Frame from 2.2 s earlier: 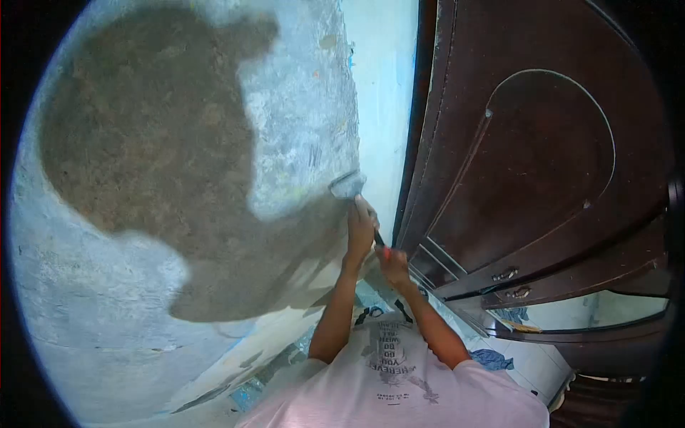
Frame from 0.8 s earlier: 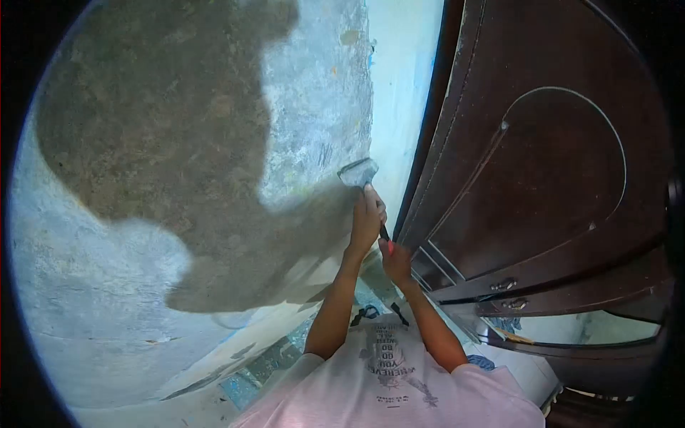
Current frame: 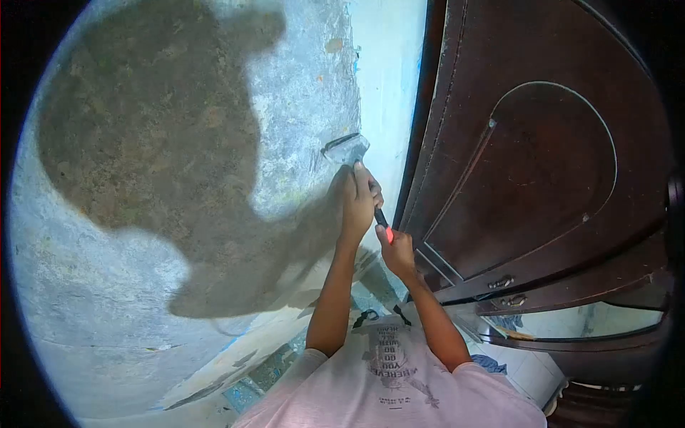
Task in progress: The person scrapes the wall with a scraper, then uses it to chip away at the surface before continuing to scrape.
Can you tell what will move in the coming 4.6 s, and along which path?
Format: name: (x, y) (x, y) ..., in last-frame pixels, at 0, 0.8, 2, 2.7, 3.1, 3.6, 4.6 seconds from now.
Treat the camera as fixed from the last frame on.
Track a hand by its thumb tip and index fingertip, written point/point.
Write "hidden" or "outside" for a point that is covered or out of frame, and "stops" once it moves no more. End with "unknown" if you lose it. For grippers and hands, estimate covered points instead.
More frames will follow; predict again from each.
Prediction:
metal scraper with red and black handle: (366, 185) (367, 191) (368, 202) (368, 200) (370, 203) (372, 198) (370, 208)
left hand: (357, 167)/(370, 185) (358, 166)/(371, 187) (358, 179)/(371, 196) (358, 179)/(371, 196) (359, 181)/(371, 198) (360, 173)/(374, 194) (358, 182)/(371, 200)
right hand: (378, 228)/(384, 246) (378, 232)/(385, 252) (381, 239)/(389, 253) (381, 242)/(389, 257) stops

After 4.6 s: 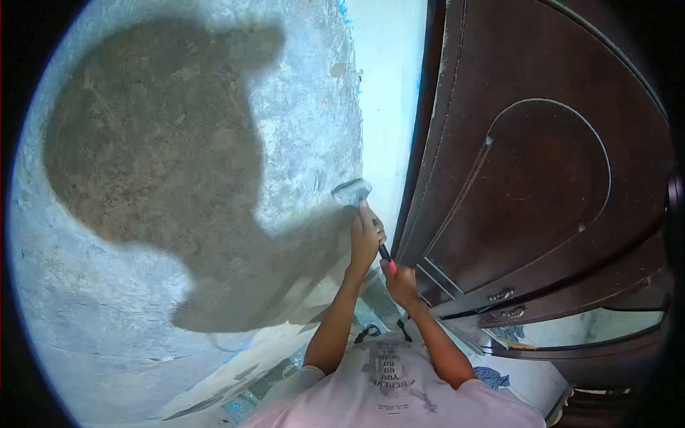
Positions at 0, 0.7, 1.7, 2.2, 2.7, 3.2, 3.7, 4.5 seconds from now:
metal scraper with red and black handle: (371, 226) (374, 218) (374, 194) (374, 215) (376, 209) (375, 195) (376, 190) (376, 213)
left hand: (360, 201)/(372, 218) (362, 194)/(375, 211) (362, 170)/(378, 189) (362, 190)/(376, 207) (363, 180)/(377, 199) (365, 168)/(379, 187) (363, 162)/(377, 186) (364, 184)/(379, 203)
right hand: (383, 261)/(392, 272) (386, 255)/(394, 266) (390, 239)/(397, 258) (388, 252)/(395, 266) (390, 249)/(399, 261) (389, 238)/(399, 258) (390, 236)/(400, 255) (389, 254)/(400, 268)

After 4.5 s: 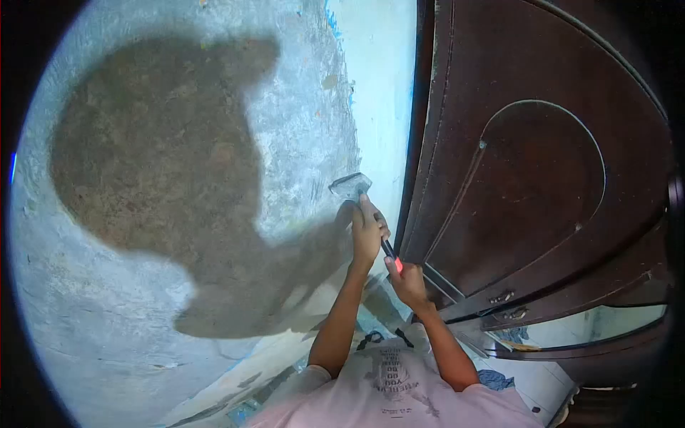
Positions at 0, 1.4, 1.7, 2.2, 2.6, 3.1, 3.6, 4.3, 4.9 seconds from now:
metal scraper with red and black handle: (374, 220) (373, 205) (375, 202) (373, 214) (373, 202) (373, 218) (373, 208) (373, 212) (373, 188)
left hand: (361, 192)/(376, 210) (361, 177)/(375, 197) (363, 177)/(376, 197) (360, 188)/(375, 206) (359, 175)/(375, 195) (362, 191)/(375, 210) (362, 181)/(373, 201) (364, 192)/(376, 202) (367, 166)/(378, 177)
right hand: (387, 260)/(399, 274) (388, 246)/(396, 264) (388, 247)/(398, 265) (389, 256)/(400, 274) (390, 247)/(401, 265) (389, 257)/(399, 274) (385, 251)/(395, 267) (387, 251)/(397, 269) (386, 237)/(394, 254)

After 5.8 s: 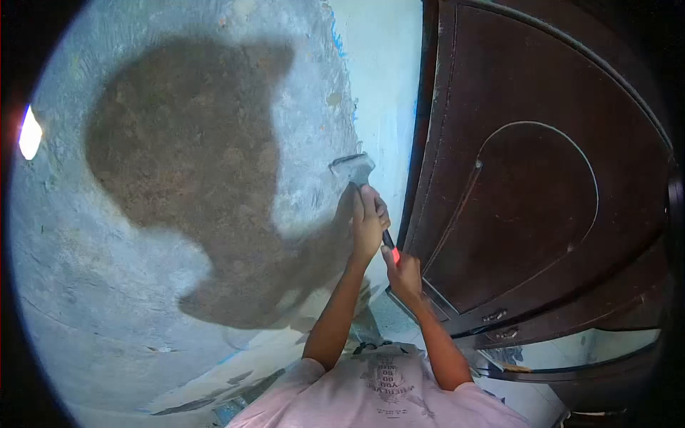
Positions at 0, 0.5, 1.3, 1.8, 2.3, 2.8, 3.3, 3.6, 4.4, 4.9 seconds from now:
metal scraper with red and black handle: (374, 210) (371, 225) (370, 208) (373, 226) (372, 224) (372, 209) (370, 228) (366, 227) (372, 225) (373, 224)
left hand: (364, 188)/(377, 201) (361, 203)/(373, 213) (362, 186)/(377, 206) (366, 207)/(380, 221) (364, 201)/(377, 214) (362, 189)/(378, 202) (374, 210)/(371, 214) (361, 206)/(373, 221) (365, 199)/(376, 219) (365, 202)/(378, 223)
right hand: (385, 248)/(392, 266) (389, 263)/(391, 270) (382, 251)/(382, 257) (386, 263)/(387, 269) (383, 261)/(385, 268) (383, 250)/(387, 257) (386, 268)/(383, 281) (380, 268)/(379, 272) (392, 268)/(389, 273) (394, 270)/(394, 279)

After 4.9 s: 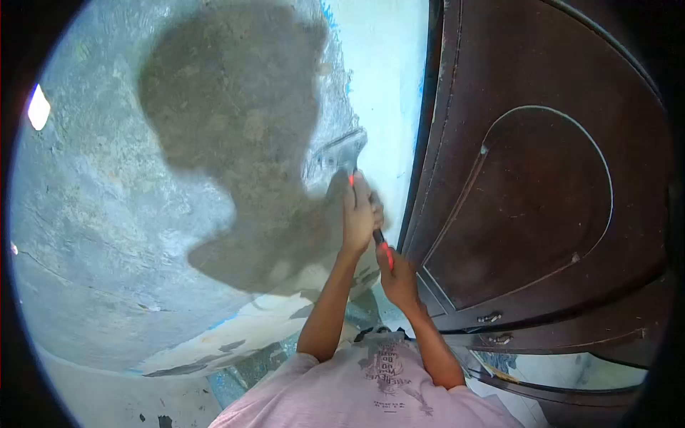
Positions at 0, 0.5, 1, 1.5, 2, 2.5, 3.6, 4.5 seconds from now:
left hand: (356, 177)/(369, 201) (357, 178)/(368, 200) (355, 180)/(368, 203) (359, 175)/(371, 198) (361, 177)/(375, 195) stops

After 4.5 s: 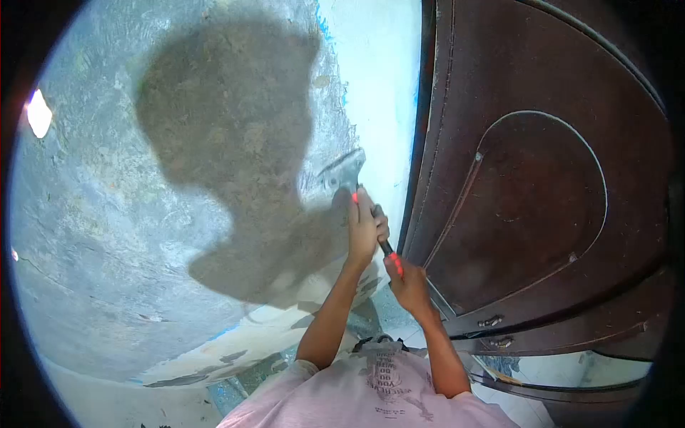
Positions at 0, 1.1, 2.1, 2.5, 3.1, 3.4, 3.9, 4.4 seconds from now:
metal scraper with red and black handle: (370, 217) (371, 212) (371, 222) (367, 215) (366, 220) (366, 206) (368, 208) (371, 200)
left hand: (362, 187)/(375, 203) (362, 186)/(374, 202) (363, 192)/(376, 210) (356, 187)/(371, 207) (359, 193)/(371, 208) (357, 180)/(370, 200) (361, 180)/(372, 200) (363, 171)/(374, 197)

